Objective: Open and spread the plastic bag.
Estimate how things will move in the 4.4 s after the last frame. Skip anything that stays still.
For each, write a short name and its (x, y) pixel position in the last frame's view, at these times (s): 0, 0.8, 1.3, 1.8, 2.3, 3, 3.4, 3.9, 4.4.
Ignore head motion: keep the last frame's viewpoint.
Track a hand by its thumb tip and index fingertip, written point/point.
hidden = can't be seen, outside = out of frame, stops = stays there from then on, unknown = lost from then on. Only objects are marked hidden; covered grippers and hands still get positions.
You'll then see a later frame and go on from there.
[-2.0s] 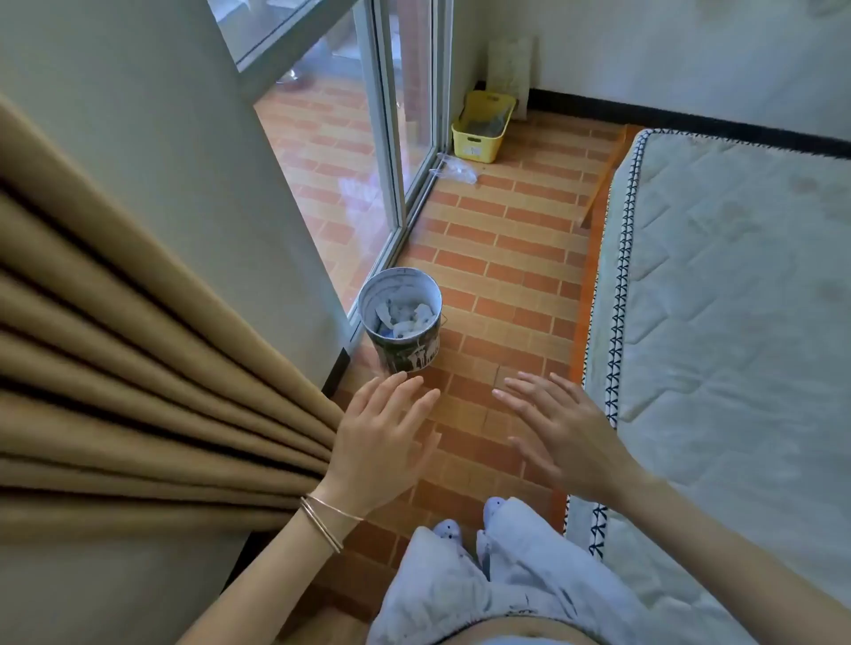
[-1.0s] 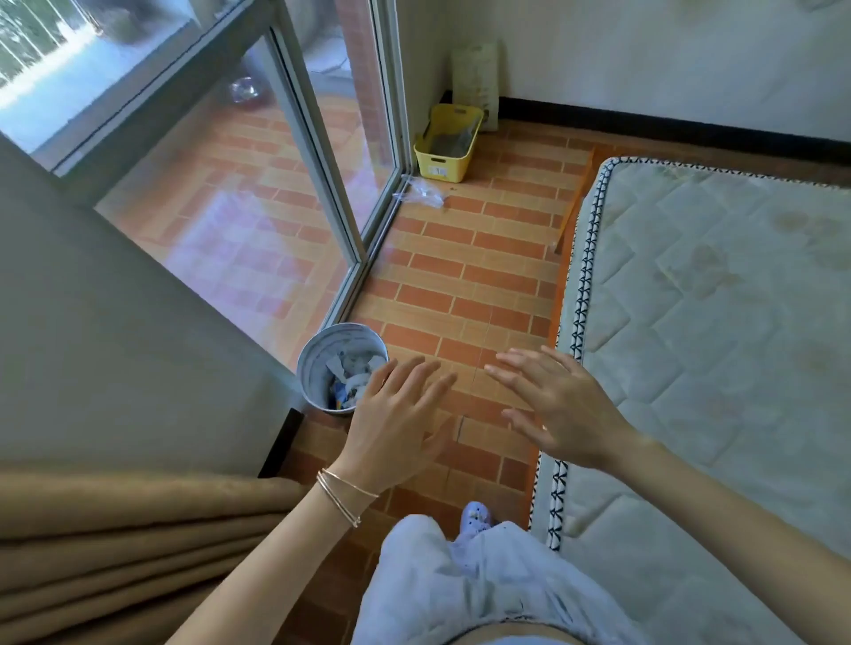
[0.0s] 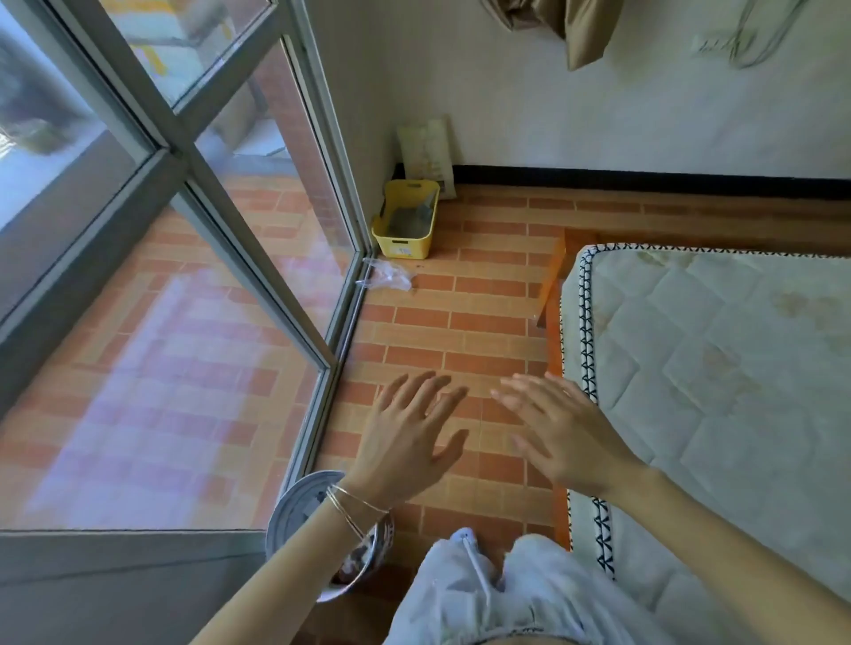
left hand: (465, 426)/(462, 388) (477, 248)/(471, 232) (482, 221)/(476, 211) (452, 133)/(449, 128) (442, 138)/(436, 136) (442, 68)/(428, 72) (437, 80)/(425, 87) (434, 74)/(421, 83) (429, 139)/(418, 147)
right hand: (510, 432)/(495, 389) (516, 240)/(500, 221) (510, 210)/(495, 196) (469, 129)/(459, 121) (451, 115)/(439, 110) (446, 58)/(431, 60) (442, 63)/(426, 67) (434, 62)/(420, 71) (431, 131)/(419, 138)

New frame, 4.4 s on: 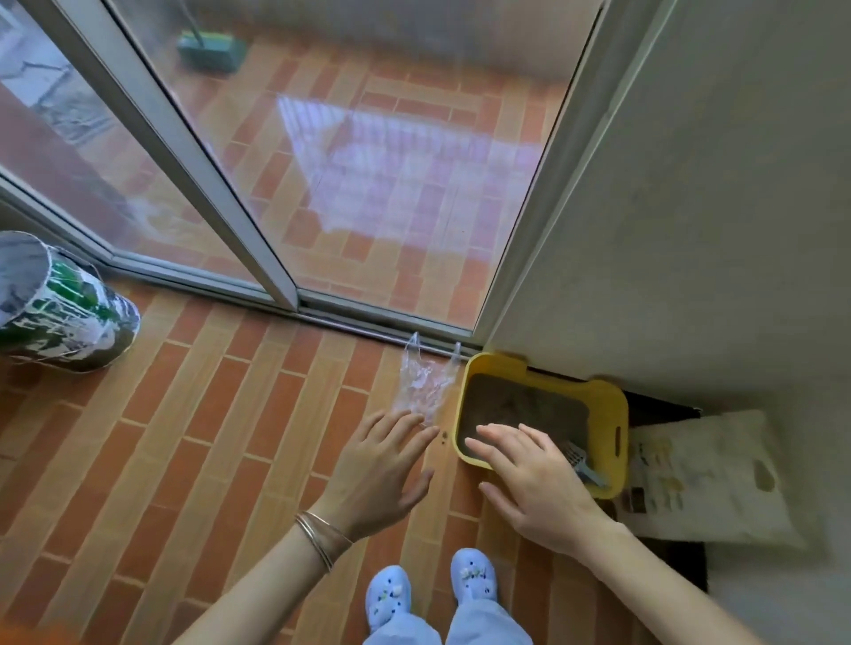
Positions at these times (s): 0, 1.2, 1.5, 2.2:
clear plastic bag: (425, 382) (425, 382) (425, 382) (399, 456)
left hand: (436, 471)/(436, 435) (407, 442)/(406, 426) (402, 449)/(401, 426) (392, 518)/(393, 499)
right hand: (481, 484)/(468, 442) (428, 474)/(421, 459) (433, 466)/(427, 454) (415, 491)/(406, 476)

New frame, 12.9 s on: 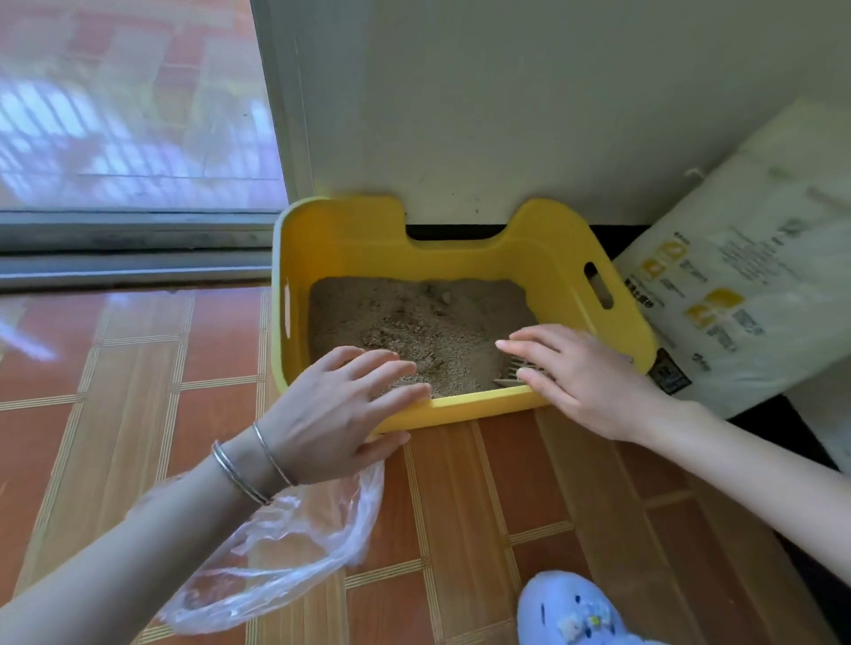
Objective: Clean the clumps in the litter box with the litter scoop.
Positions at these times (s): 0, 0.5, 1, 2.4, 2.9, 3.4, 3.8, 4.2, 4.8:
light blue slotted litter scoop: (519, 374) (543, 360) (542, 356) (480, 352) (435, 359) (434, 326) (451, 324) (465, 315) (470, 312)
pair of gray litter clumps: hidden hidden hidden (446, 344) (423, 349) (428, 313) (450, 316) (464, 307) (469, 306)
right hand: (522, 366)/(499, 340) (554, 372)/(532, 347) (553, 364)/(553, 352) (501, 357)/(512, 347) (450, 366)/(455, 358) (464, 336)/(470, 329) (485, 336)/(490, 329) (498, 331)/(503, 322) (504, 326)/(511, 319)

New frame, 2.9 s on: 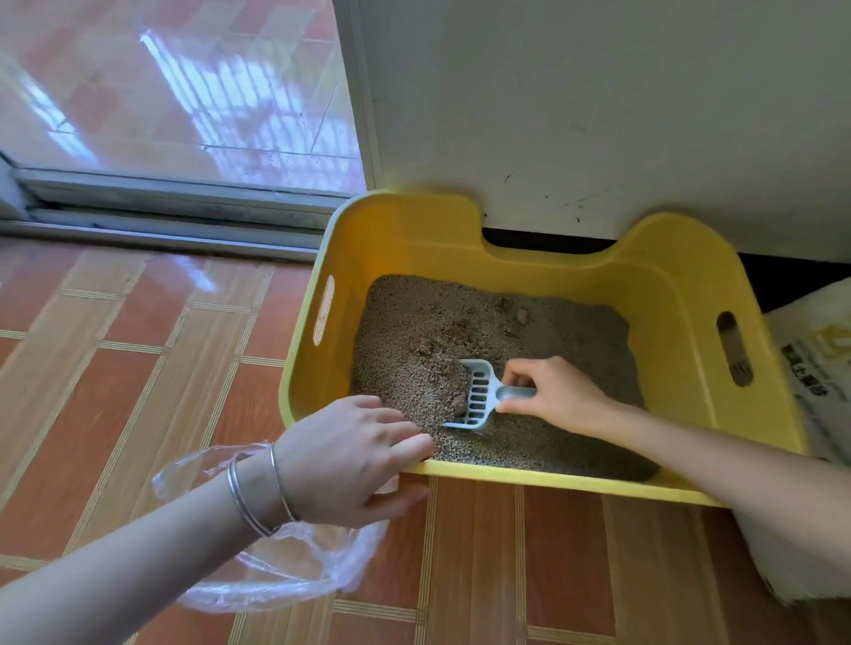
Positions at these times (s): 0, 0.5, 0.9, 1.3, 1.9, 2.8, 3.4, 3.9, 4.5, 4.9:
clear plastic bag: (273, 552) (273, 552) (273, 552) (273, 552) (273, 552) (273, 552) (267, 524) (289, 507) (289, 506) (298, 507)
light blue slotted litter scoop: (481, 394) (485, 357) (504, 362) (523, 354) (527, 355) (430, 407) (287, 574) (309, 511) (323, 505) (322, 509)
pair of gray litter clumps: (452, 392) (464, 352) (488, 363) (508, 355) (514, 355) (393, 414) (274, 570) (304, 500) (296, 533) (299, 545)
left hand: (431, 484)/(412, 463) (432, 483)/(411, 461) (434, 476)/(411, 462) (433, 480)/(412, 460) (434, 476)/(413, 460) (238, 528)/(263, 486) outside/(190, 619) outside/(230, 598) outside/(236, 586) outside/(238, 583)
right hand: (496, 407)/(506, 398) (519, 378)/(529, 371) (544, 387)/(553, 377) (562, 385)/(572, 374) (569, 383)/(582, 374) (502, 433)/(497, 402) (334, 584)/(349, 558) (390, 504)/(343, 485) (452, 526)/(391, 496) (437, 540)/(389, 520)

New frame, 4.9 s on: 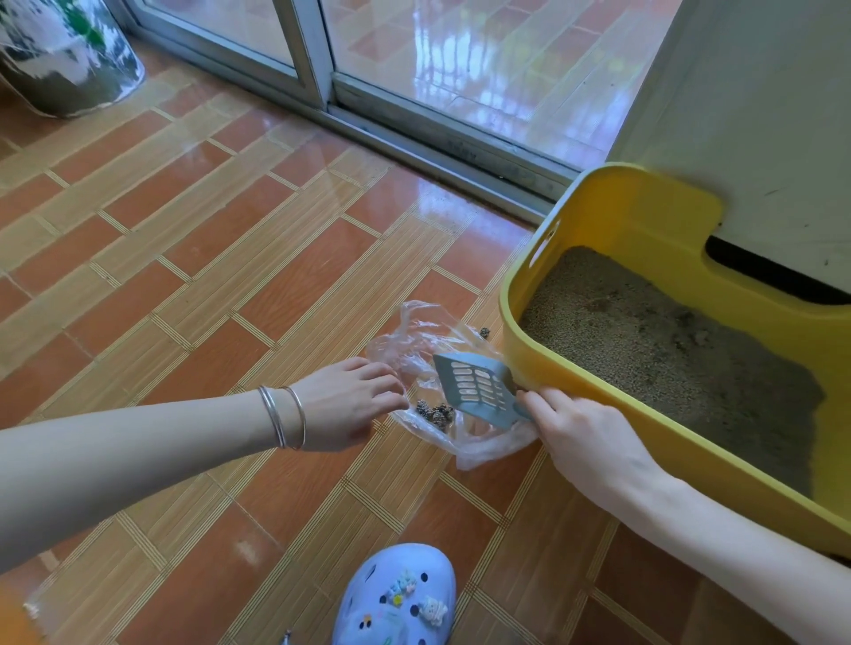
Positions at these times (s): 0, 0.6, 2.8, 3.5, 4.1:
clear plastic bag: (445, 388) (461, 406) stops
light blue slotted litter scoop: (481, 390) (704, 333) (648, 308) (712, 338) (744, 341)
bunch of small gray litter clumps: hidden hidden (615, 294) (699, 330) (738, 339)
left hand: (356, 437)/(397, 410) (488, 341)/(508, 311) (591, 386)/(582, 371) (571, 391)/(577, 372) (569, 390)/(572, 373)
right hand: (564, 461)/(535, 423) (751, 391)/(765, 369) (665, 321)/(671, 309) (762, 366)/(765, 344) (797, 380)/(804, 354)

